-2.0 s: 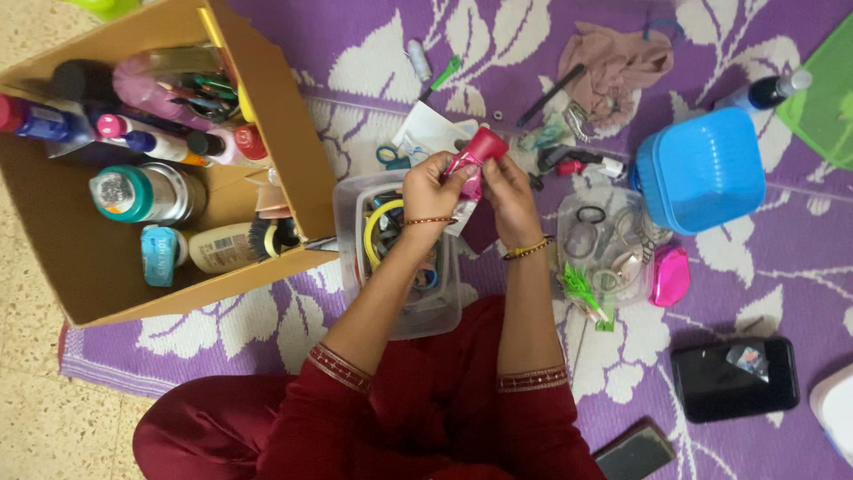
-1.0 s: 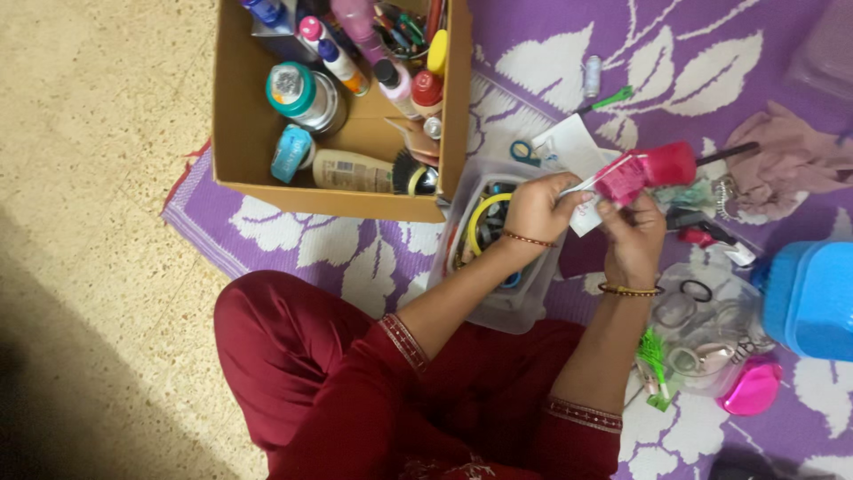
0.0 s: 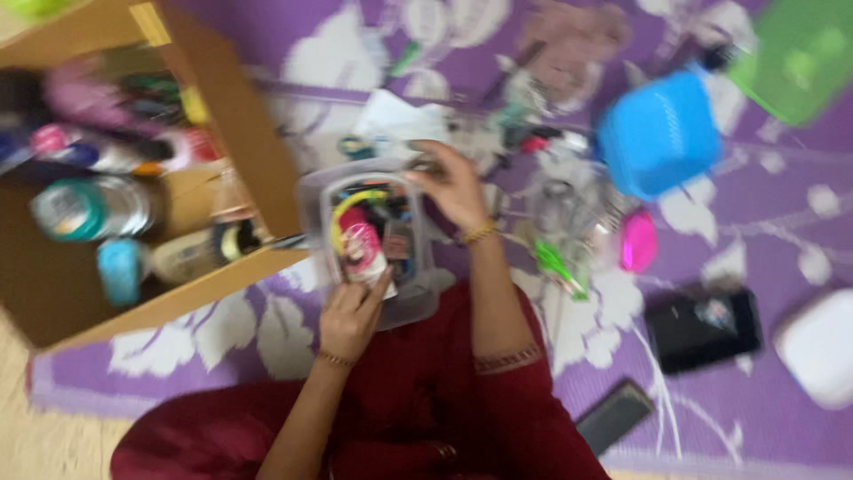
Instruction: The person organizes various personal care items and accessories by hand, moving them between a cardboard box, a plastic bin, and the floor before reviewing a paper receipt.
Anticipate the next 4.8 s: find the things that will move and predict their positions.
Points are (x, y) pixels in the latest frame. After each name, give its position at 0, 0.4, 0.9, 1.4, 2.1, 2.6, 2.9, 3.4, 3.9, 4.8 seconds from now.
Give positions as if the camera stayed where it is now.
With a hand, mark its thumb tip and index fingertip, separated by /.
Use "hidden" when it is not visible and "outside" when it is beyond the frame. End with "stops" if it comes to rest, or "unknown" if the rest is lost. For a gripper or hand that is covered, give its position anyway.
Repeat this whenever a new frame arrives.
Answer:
bright green tassel toy: (553, 263) (553, 263) (553, 263) (544, 243) (589, 242) (424, 329) (414, 270) (408, 257) stops
left hand: (374, 291)/(388, 265) (397, 296)/(395, 268) (371, 277)/(356, 254) (376, 289)/(368, 268) (363, 282)/(353, 263) (407, 291)/(402, 261) (327, 277)/(334, 263) (254, 306)/(262, 292) (231, 312)/(245, 298) (379, 288)/(367, 265)
right hand: (407, 175)/(411, 146) (455, 179)/(464, 166) (551, 263)/(595, 230) (531, 246)/(575, 209) (580, 236)/(591, 229) (424, 333)/(418, 310) (408, 275)/(403, 254) (411, 244)/(408, 226) (501, 211)/(498, 192) (416, 240)/(416, 227)

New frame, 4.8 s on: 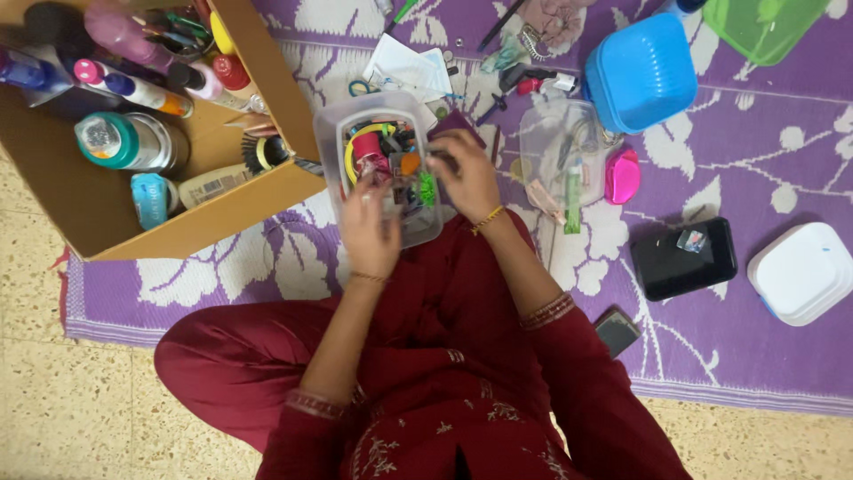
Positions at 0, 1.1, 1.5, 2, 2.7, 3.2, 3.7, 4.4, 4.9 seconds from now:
clear plastic lid: (562, 151) (566, 132) (563, 137) (563, 137) (563, 137) (563, 137) (563, 137) (560, 130) (512, 139)
bright green tassel toy: (426, 188) (412, 195) (416, 196) (401, 225) stops
left hand: (395, 208)/(385, 183) (404, 192)/(393, 179) (405, 194)/(391, 185) (361, 189)/(349, 184) (384, 215)/(386, 206) (389, 223)/(388, 213) (384, 240)/(383, 230) (386, 241)/(392, 233) (393, 244)/(393, 236)
right hand: (431, 160)/(431, 147) (582, 189)/(592, 186) (453, 215)/(458, 187) (413, 231)/(405, 216) (412, 218)/(409, 194) (420, 208)/(424, 201) (422, 204)/(436, 195) (585, 173)/(594, 171) (537, 183)/(546, 173)

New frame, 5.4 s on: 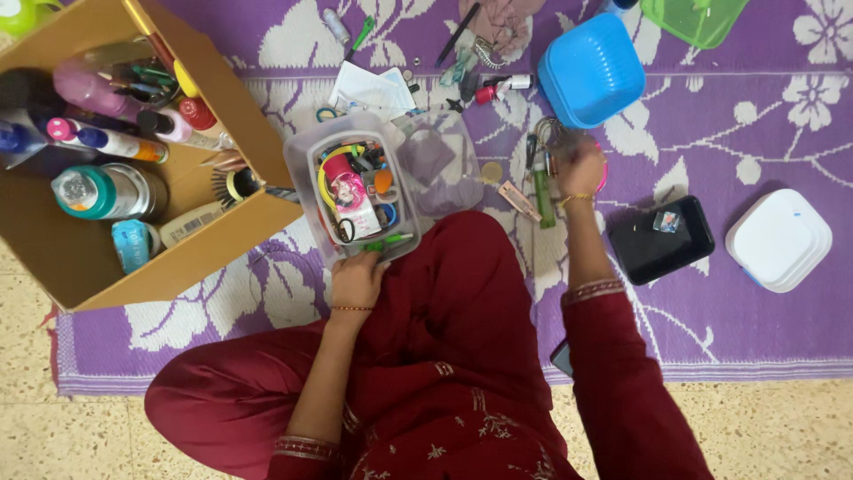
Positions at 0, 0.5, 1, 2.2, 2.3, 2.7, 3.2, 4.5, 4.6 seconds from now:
bunch of metal bangles: (550, 133) (550, 133) (567, 125) (561, 131) (565, 132) (499, 174) (373, 256) (358, 263) (359, 262)
blue plastic basket: (592, 71) (598, 43) stops
left hand: (386, 263)/(379, 256) (388, 263)/(382, 254) (388, 261)/(383, 251) (389, 265)/(383, 256) (390, 264)/(382, 255) (398, 270)/(372, 258) (376, 265)/(367, 229) (368, 266)/(364, 266) (365, 267)/(368, 264)
right hand: (563, 151)/(566, 139) (584, 133)/(589, 123) (574, 129)/(579, 121) (549, 146)/(556, 122) (562, 140)/(576, 111) (521, 157)/(529, 132) (384, 263)/(366, 218) (385, 243)/(375, 224) (383, 253)/(371, 237)

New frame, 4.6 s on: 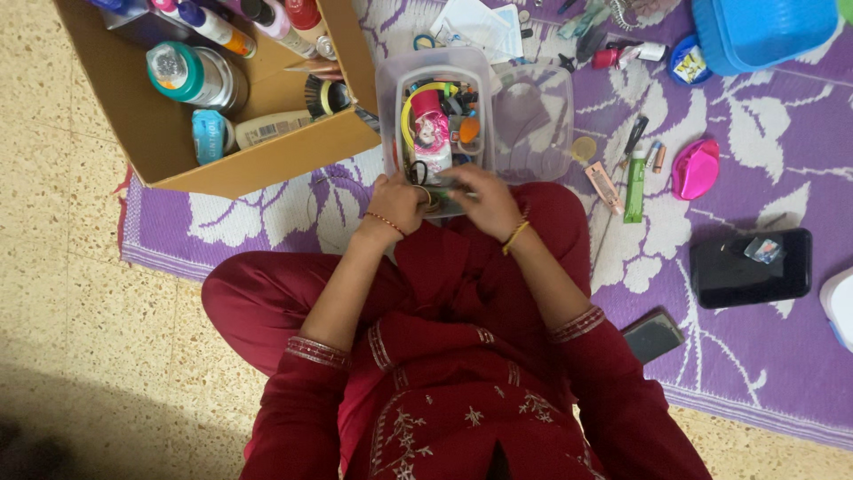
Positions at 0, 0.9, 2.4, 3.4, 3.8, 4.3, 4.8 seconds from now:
clear plastic bin: (435, 132) (435, 132) (430, 130) (420, 158) (422, 156) (424, 159) (429, 157)
bunch of metal bangles: (422, 199) (427, 200) hidden (393, 178) stops
printed paper receipt: (477, 28) (477, 28) (477, 28) (477, 28) (477, 28) (477, 28) (461, 3)
left hand: (424, 206)/(427, 203) (407, 198)/(412, 192) (422, 178)/(421, 160) (377, 211)/(365, 193) (379, 210)/(366, 189) (380, 210)/(368, 190) (380, 202)/(372, 183)
right hand: (449, 194)/(441, 175) (444, 194)/(433, 182) (480, 80)/(497, 56) (529, 131)/(530, 116) (561, 63)/(563, 52) (544, 31)/(541, 15) (475, 39)/outside

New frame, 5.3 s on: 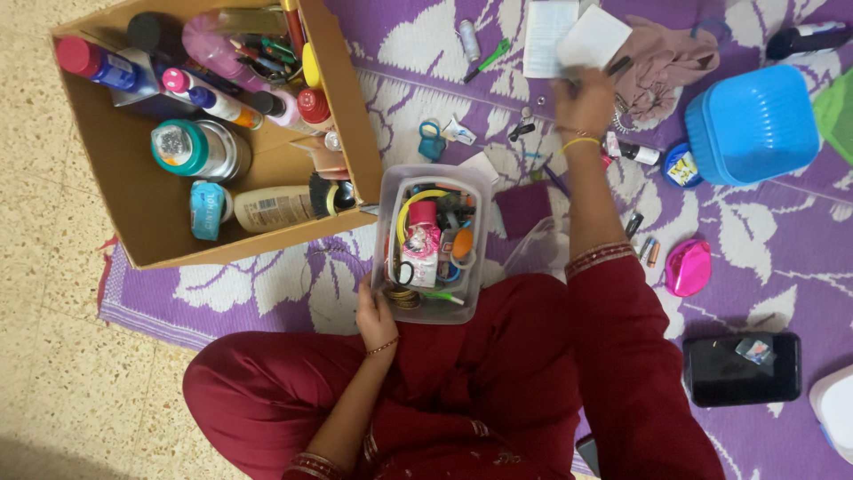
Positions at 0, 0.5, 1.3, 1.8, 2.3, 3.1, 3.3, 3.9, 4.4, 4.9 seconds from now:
clear plastic bin: (432, 244) (430, 246) (414, 265) (412, 265) (416, 270) (420, 264) (439, 250) (449, 257) stops
black hair tie: (405, 273) (405, 273) (405, 273) (405, 273) (405, 273) (405, 273) (405, 273) (405, 273) (426, 287) (440, 299)
small blue scissors: (431, 137) (431, 137) (426, 141) (524, 141) (518, 140) (518, 146) (550, 162) (471, 260) (472, 254) (431, 267)
printed paper receipt: (593, 39) (577, 72) (577, 72) (577, 72) (577, 72) (577, 72) (577, 72) hidden hidden hidden
pale blue printed leaflet: (546, 37) (538, 55) (538, 55) (538, 55) (538, 55) (538, 55) (538, 55) hidden hidden hidden
small white paper slip: (478, 168) (478, 168) (478, 168) (478, 168) (490, 171) (534, 196) stops
left hand: (378, 292)/(369, 272) (378, 293)/(369, 272) (351, 309)/(342, 290) (352, 308)/(344, 287) (348, 310)/(341, 291) (354, 303)/(350, 285) (376, 285)/(373, 265) (399, 292)/(388, 269) (426, 271)/(416, 263) (427, 259)/(425, 260)
right hand: (555, 86)/(563, 75) (520, 137)/(524, 131) (421, 158)/(425, 124) (519, 158)/(542, 132) (503, 170)/(517, 162) (508, 147)/(517, 142) (570, 155)/(569, 157) (465, 274)/(473, 263) (474, 264)/(476, 256) (449, 290)/(449, 281)

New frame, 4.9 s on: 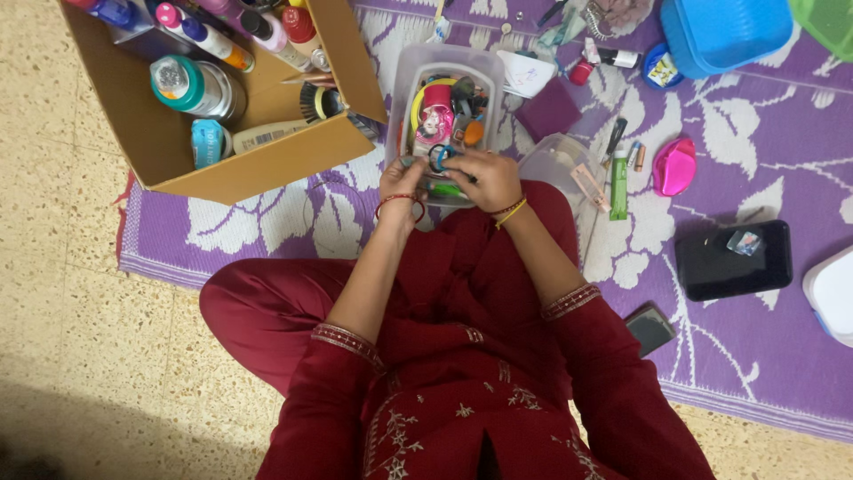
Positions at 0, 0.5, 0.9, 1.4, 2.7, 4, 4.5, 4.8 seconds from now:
small blue scissors: (429, 160) (443, 162) (443, 162) (451, 167) hidden hidden hidden hidden
left hand: (425, 158)/(423, 161) (433, 170)/(422, 141) (429, 177)/(419, 141) (441, 183)/(438, 160) (478, 194)/(479, 189) (467, 176)/(464, 169) (437, 152)/(455, 150) (443, 148)/(452, 149)
right hand: (448, 174)/(446, 164) (444, 181)/(439, 156) (451, 162)/(454, 149) (455, 170)/(455, 154) (484, 135)/(491, 132) (520, 110)/(494, 118) (477, 144)/(451, 147) (486, 158)/(457, 157)

